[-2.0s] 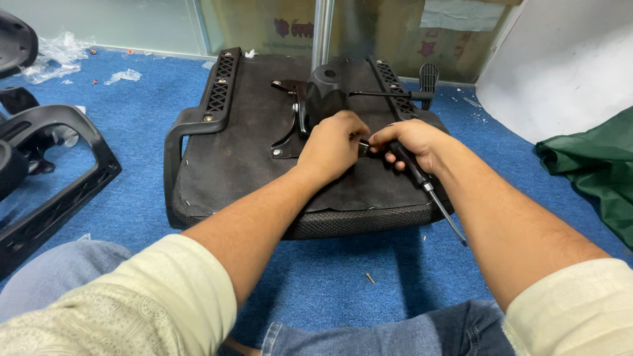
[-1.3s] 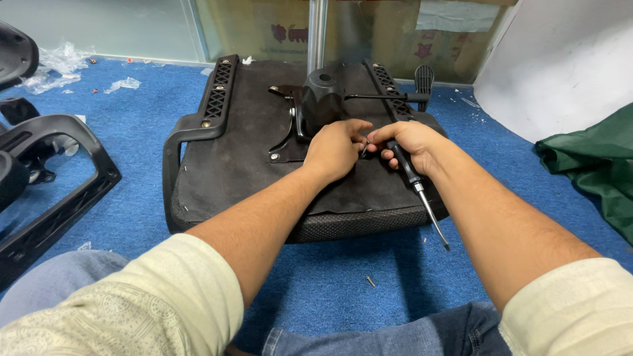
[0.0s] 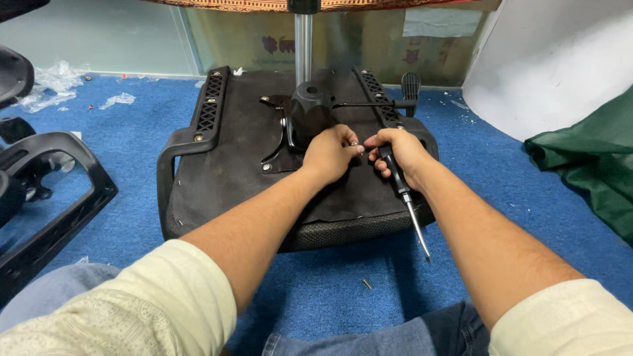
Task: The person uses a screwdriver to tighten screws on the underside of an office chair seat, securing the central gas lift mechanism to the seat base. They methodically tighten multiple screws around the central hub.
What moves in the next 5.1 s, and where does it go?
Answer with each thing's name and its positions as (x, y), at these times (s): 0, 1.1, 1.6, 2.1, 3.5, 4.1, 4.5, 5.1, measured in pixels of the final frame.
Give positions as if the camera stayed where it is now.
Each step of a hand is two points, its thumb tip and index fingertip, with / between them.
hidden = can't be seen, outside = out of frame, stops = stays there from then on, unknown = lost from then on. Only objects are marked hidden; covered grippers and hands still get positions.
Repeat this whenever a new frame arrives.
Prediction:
black-handled screwdriver: (405, 194) (399, 195) (403, 121) (393, 95) (384, 89) (383, 88) (382, 85) (389, 93)
left hand: (362, 149)/(352, 149) (356, 155)/(357, 149) (351, 157)/(351, 151) (349, 156)/(351, 150) (346, 157)/(350, 152) (353, 154)/(349, 149) (352, 155)/(348, 149) (358, 162)/(346, 157)
right hand: (377, 140)/(368, 144) (376, 141)/(368, 142) (435, 66)/(434, 55) (420, 40)/(428, 13) (401, 68)/(395, 41) (398, 66)/(393, 39) (398, 60)/(393, 39) (396, 54)/(407, 48)

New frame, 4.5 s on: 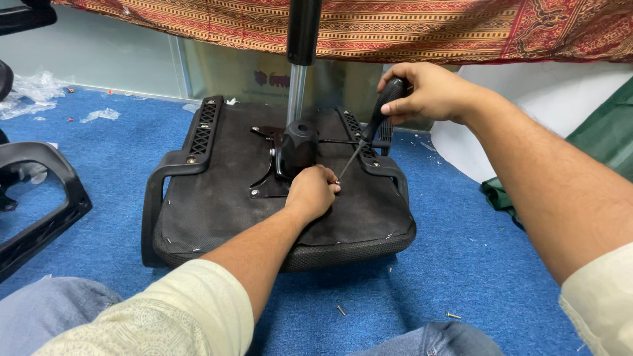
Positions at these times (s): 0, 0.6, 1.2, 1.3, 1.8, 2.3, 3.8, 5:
black-handled screwdriver: (370, 131) (375, 138) (367, 133) (367, 134) (371, 135) (366, 140) (365, 144) (362, 148)
right hand: (385, 112)/(381, 94) (383, 106)/(391, 102) (376, 104)/(382, 93) (377, 104)/(383, 94) (380, 104)/(389, 94) (367, 104)/(384, 100) (366, 122)/(384, 122) (363, 132)/(383, 127)

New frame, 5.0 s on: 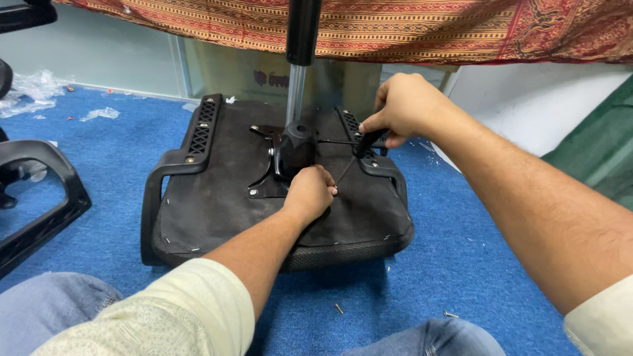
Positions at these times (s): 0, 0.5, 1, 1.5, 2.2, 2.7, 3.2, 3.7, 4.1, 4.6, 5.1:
right hand: (364, 131)/(384, 125) (370, 138)/(374, 118) (370, 133)/(384, 119) (366, 126)/(399, 125) (360, 136)/(389, 120) (360, 129)/(393, 127) (369, 138)/(382, 129) (377, 147)/(381, 122) (388, 145)/(385, 128) (386, 156)/(384, 126) (374, 139)/(383, 124)

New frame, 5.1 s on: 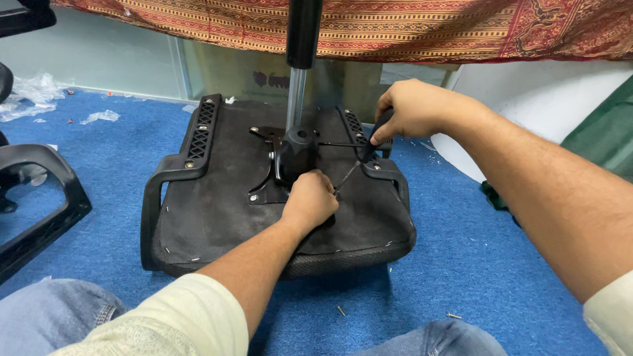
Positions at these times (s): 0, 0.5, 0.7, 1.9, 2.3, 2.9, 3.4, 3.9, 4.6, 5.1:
right hand: (376, 143)/(385, 127) (383, 147)/(382, 121) (375, 135)/(388, 122) (370, 141)/(394, 135) (365, 138)/(391, 136) (377, 149)/(386, 134) (379, 150)/(383, 116) (363, 127)/(390, 129) (361, 130)/(386, 129) (378, 144)/(384, 130)

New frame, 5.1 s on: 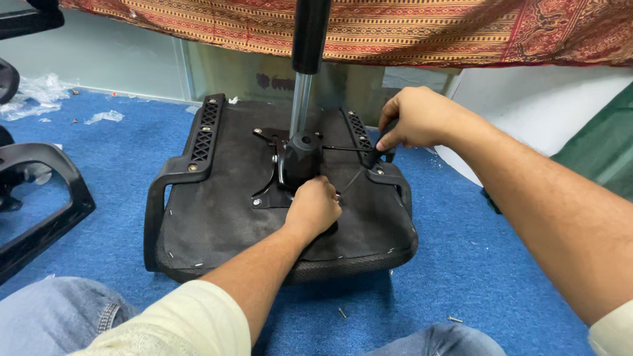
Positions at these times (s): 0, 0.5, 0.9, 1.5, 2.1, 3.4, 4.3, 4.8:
right hand: (381, 148)/(387, 134) (382, 151)/(388, 122) (373, 141)/(401, 139) (385, 152)/(389, 137) (383, 156)/(384, 124) (369, 136)/(404, 139) (380, 152)/(390, 129) (373, 136)/(408, 137)

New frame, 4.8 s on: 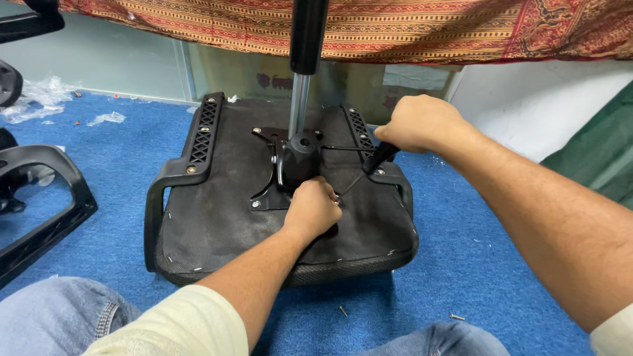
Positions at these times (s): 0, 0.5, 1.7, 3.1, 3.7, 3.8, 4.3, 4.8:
right hand: (374, 137)/(410, 137) (375, 142)/(401, 141) (388, 154)/(393, 139) (393, 157)/(394, 137) (380, 147)/(395, 139) (385, 151)/(390, 134) (365, 128)/(394, 129) (384, 148)/(396, 139)

